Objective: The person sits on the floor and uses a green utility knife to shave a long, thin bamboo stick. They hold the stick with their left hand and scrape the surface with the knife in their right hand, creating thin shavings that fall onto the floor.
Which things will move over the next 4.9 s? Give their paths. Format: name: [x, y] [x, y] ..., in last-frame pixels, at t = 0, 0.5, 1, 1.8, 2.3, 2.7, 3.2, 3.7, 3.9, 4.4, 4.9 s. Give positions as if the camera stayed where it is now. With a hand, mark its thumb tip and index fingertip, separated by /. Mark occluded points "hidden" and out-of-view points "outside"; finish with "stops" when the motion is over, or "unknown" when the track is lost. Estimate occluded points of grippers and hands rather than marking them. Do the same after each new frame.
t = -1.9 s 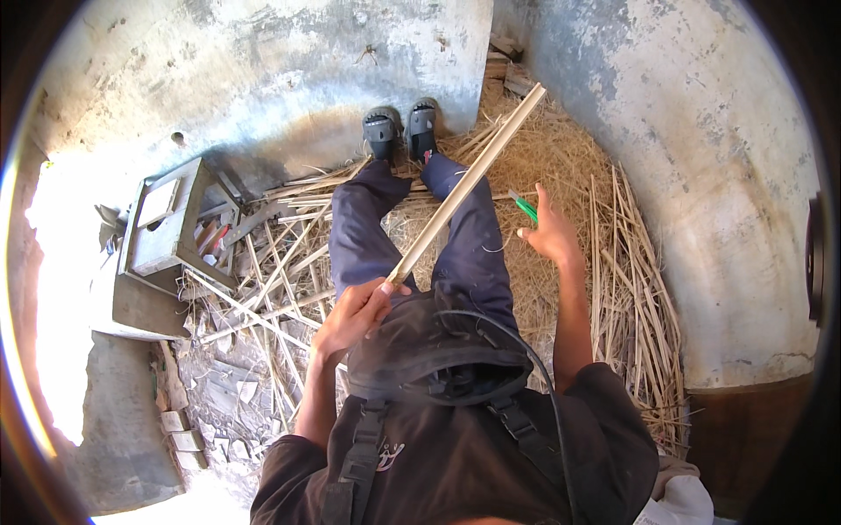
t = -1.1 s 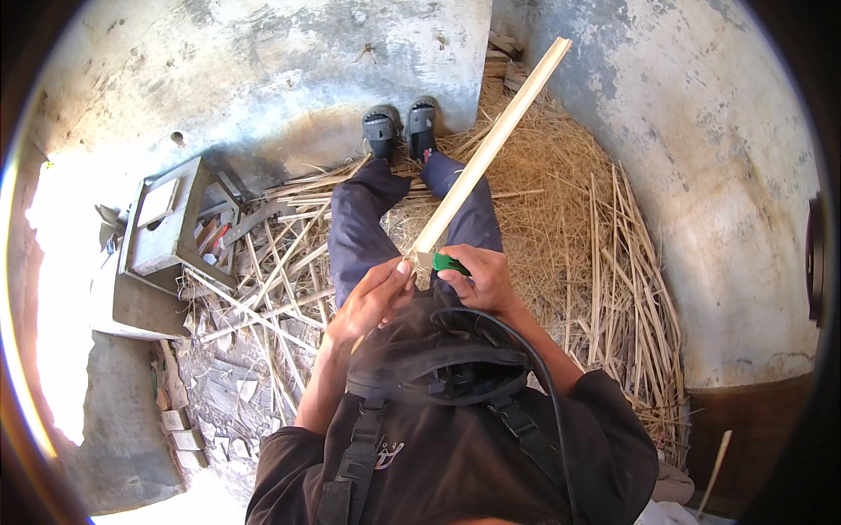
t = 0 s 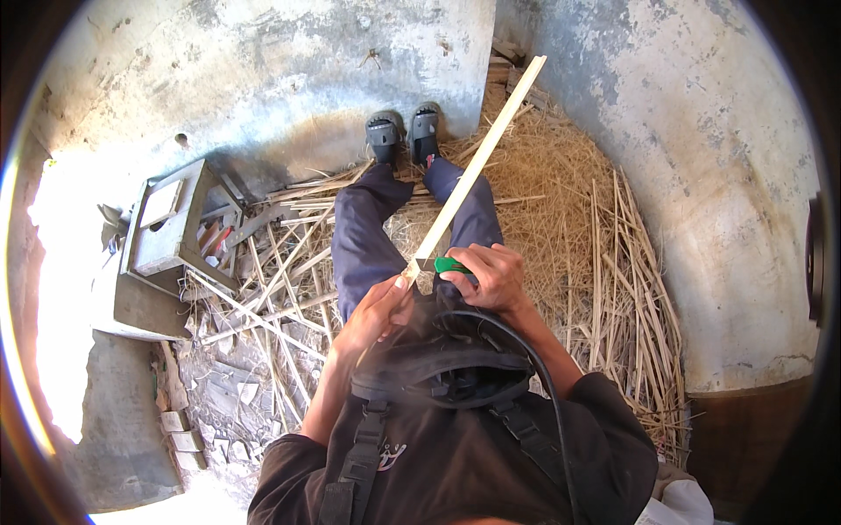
long bamboo stick: [457, 197] [452, 221] [456, 214] [446, 226] [435, 220] [423, 223] [362, 205] [447, 192] [451, 196] [454, 180] [447, 166]
green utility knife: [448, 265] [497, 211] [494, 215] [519, 183] [522, 143] [505, 134] [519, 162] [485, 183] [495, 180] [494, 187] [445, 241]
left hand: [401, 272]/[400, 304] [398, 288]/[404, 313] [421, 281]/[414, 293] [405, 298]/[395, 312] [393, 293]/[386, 313] [389, 294]/[383, 315] [372, 274]/[366, 274] [421, 275]/[408, 254] [418, 281]/[410, 266] [391, 271]/[396, 287] [386, 260]/[397, 285]
right hand: [442, 272]/[449, 259] [490, 215]/[496, 207] [486, 220]/[493, 209] [509, 183]/[518, 180] [510, 143]/[514, 142] [497, 134]/[504, 132] [510, 162]/[502, 164] [454, 191]/[447, 189] [463, 185]/[457, 185] [474, 194]/[472, 182] [436, 253]/[442, 230]

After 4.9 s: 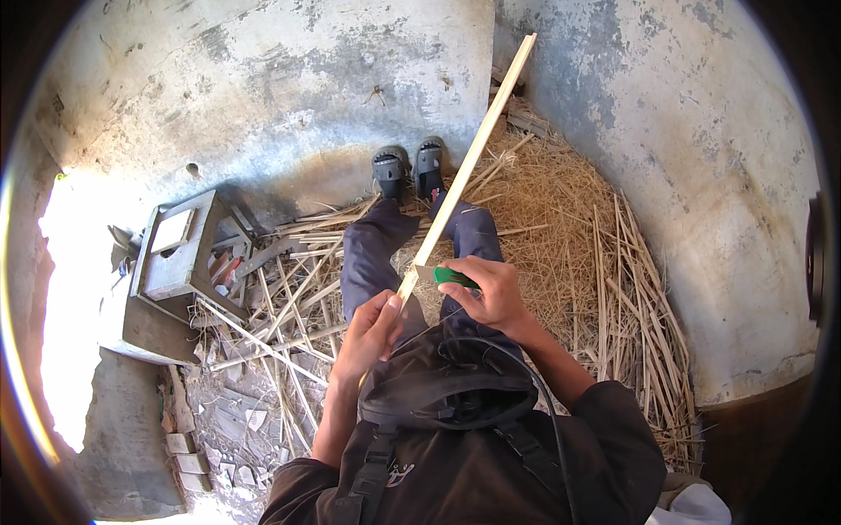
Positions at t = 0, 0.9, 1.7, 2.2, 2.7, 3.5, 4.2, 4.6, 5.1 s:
long bamboo stick: [449, 203] [446, 217] [450, 237] [443, 227] [456, 244] [452, 209] [450, 215] [455, 231] [445, 221]
green utility knife: [449, 276] [449, 279] [492, 224] [495, 241] [489, 237] [447, 288] [447, 285] [495, 230] [469, 274]
left hand: [394, 295]/[405, 318] [395, 301]/[396, 327] [392, 317]/[392, 343] [388, 319]/[391, 342] [421, 317]/[416, 321] [409, 299]/[410, 311] [410, 299]/[411, 312] [409, 317]/[407, 332] [411, 311]/[407, 315]
right hand: [441, 287]/[446, 265] [443, 292]/[446, 269] [486, 229]/[492, 220] [471, 246]/[471, 229] [457, 247]/[452, 235] [439, 297]/[443, 278] [441, 295]/[446, 275] [484, 236]/[490, 226] [460, 281]/[462, 263]

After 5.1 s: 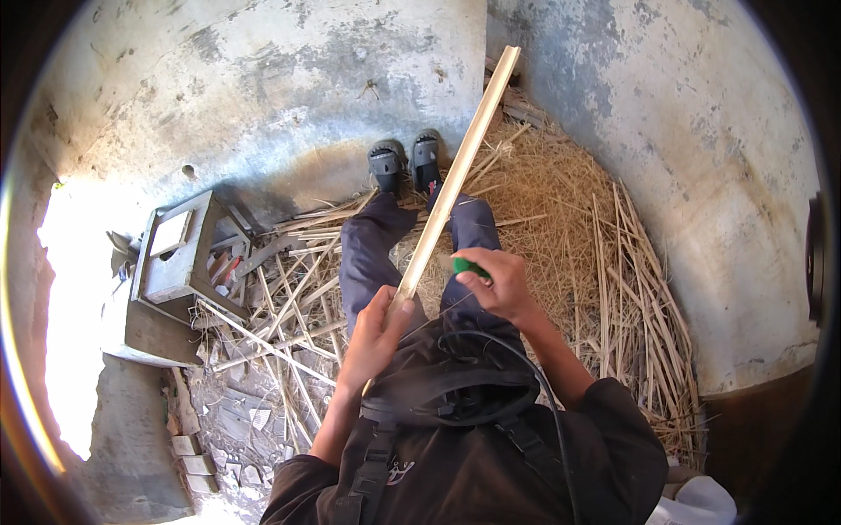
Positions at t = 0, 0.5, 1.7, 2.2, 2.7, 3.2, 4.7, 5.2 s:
long bamboo stick: [442, 213] [450, 209] [443, 240] [443, 254] [441, 257] [430, 254] [458, 202] [455, 203]
green utility knife: [467, 266] [450, 276] [502, 212] [521, 186] [538, 154] [564, 166] [445, 273] [442, 272]
left hand: [409, 304]/[405, 309] [416, 301]/[411, 308] [412, 317]/[417, 322] [407, 325]/[407, 336] [407, 325]/[407, 339] [392, 315]/[399, 327] [408, 287]/[425, 295] [406, 289]/[420, 300]
right hand: [458, 273]/[459, 255] [441, 286]/[448, 269] [489, 215]/[497, 207] [510, 185]/[514, 181] [527, 152]/[534, 152] [554, 163]/[560, 164] [436, 286]/[448, 266] [434, 285]/[448, 264]

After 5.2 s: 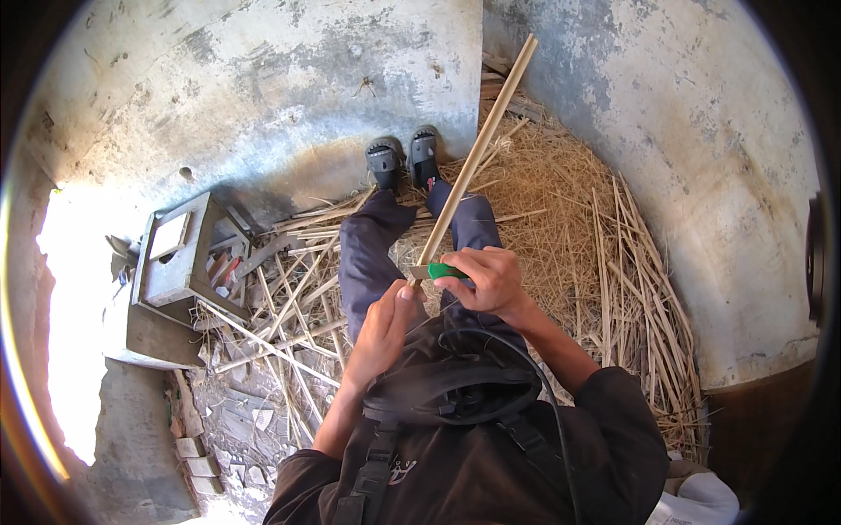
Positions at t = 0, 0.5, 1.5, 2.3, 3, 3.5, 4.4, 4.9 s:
long bamboo stick: [453, 201] [451, 199] [445, 207] [437, 250] [451, 206] [458, 209] [456, 206] [453, 203]
green utility knife: [442, 270] [439, 267] [436, 269] [536, 184] [450, 276] [444, 282] [444, 276] [444, 269]
left hand: [405, 288]/[420, 299] [403, 285]/[414, 302] [397, 290]/[407, 307] [386, 320]/[396, 339] [406, 295]/[416, 311] [411, 310]/[412, 311] [410, 305]/[414, 311] [409, 301]/[412, 306]
right hand: [433, 284]/[447, 263] [432, 279]/[447, 259] [428, 279]/[448, 264] [527, 187]/[534, 185] [441, 289]/[448, 268] [434, 295]/[447, 275] [434, 288]/[451, 266] [434, 281]/[450, 259]

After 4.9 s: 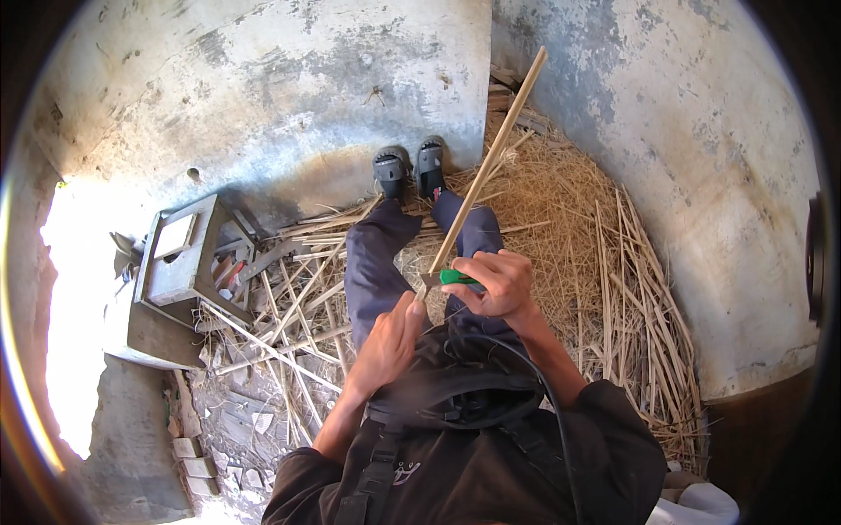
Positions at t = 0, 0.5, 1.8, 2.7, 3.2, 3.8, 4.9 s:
long bamboo stick: [463, 213] [441, 227] [464, 224] [455, 235] [459, 238] [467, 239] [457, 250]
green utility knife: [452, 277] [564, 188] [488, 247] [509, 214] [504, 230] [481, 255] [505, 228]
left hand: [417, 307]/[419, 312] [393, 322]/[398, 339] [418, 317]/[419, 323] [415, 322]/[414, 326] [422, 319]/[421, 326] [425, 312]/[420, 313] [413, 325]/[410, 325]
right hand: [442, 288]/[457, 267] [553, 187]/[556, 189] [473, 255]/[484, 236] [496, 218]/[505, 206] [486, 239]/[493, 225] [469, 264]/[481, 248] [491, 232]/[505, 223]

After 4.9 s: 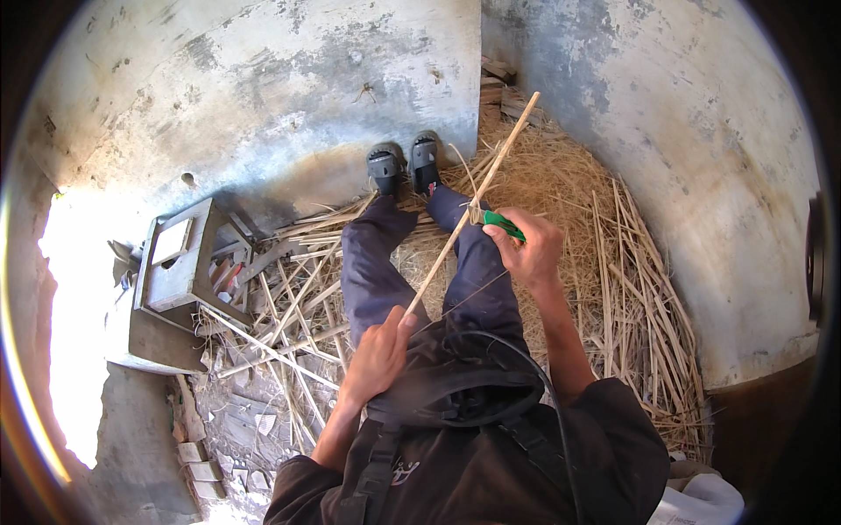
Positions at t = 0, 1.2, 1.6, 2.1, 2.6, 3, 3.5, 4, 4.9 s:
long bamboo stick: [449, 245] [458, 224] [471, 204] [469, 175] [474, 156] [447, 124] [453, 118] [453, 122] [451, 134]
green utility knife: [497, 220] [511, 198] [505, 197] [499, 175] [512, 154] [461, 179] [453, 181] [456, 179] [460, 180]
left hand: [407, 322]/[405, 323] [415, 283]/[418, 309] [421, 264]/[432, 293] [427, 233]/[438, 248] [429, 224]/[441, 231] [415, 187]/[430, 205] [416, 181]/[430, 206] [418, 186]/[425, 210] [420, 198]/[423, 215]
right hand: [482, 226]/[496, 216] [500, 202]/[495, 198] [484, 194]/[481, 191] [477, 171]/[476, 172] [483, 155]/[483, 151] [453, 183]/[459, 172] [445, 189]/[450, 173] [446, 186]/[453, 170] [453, 184]/[458, 175]

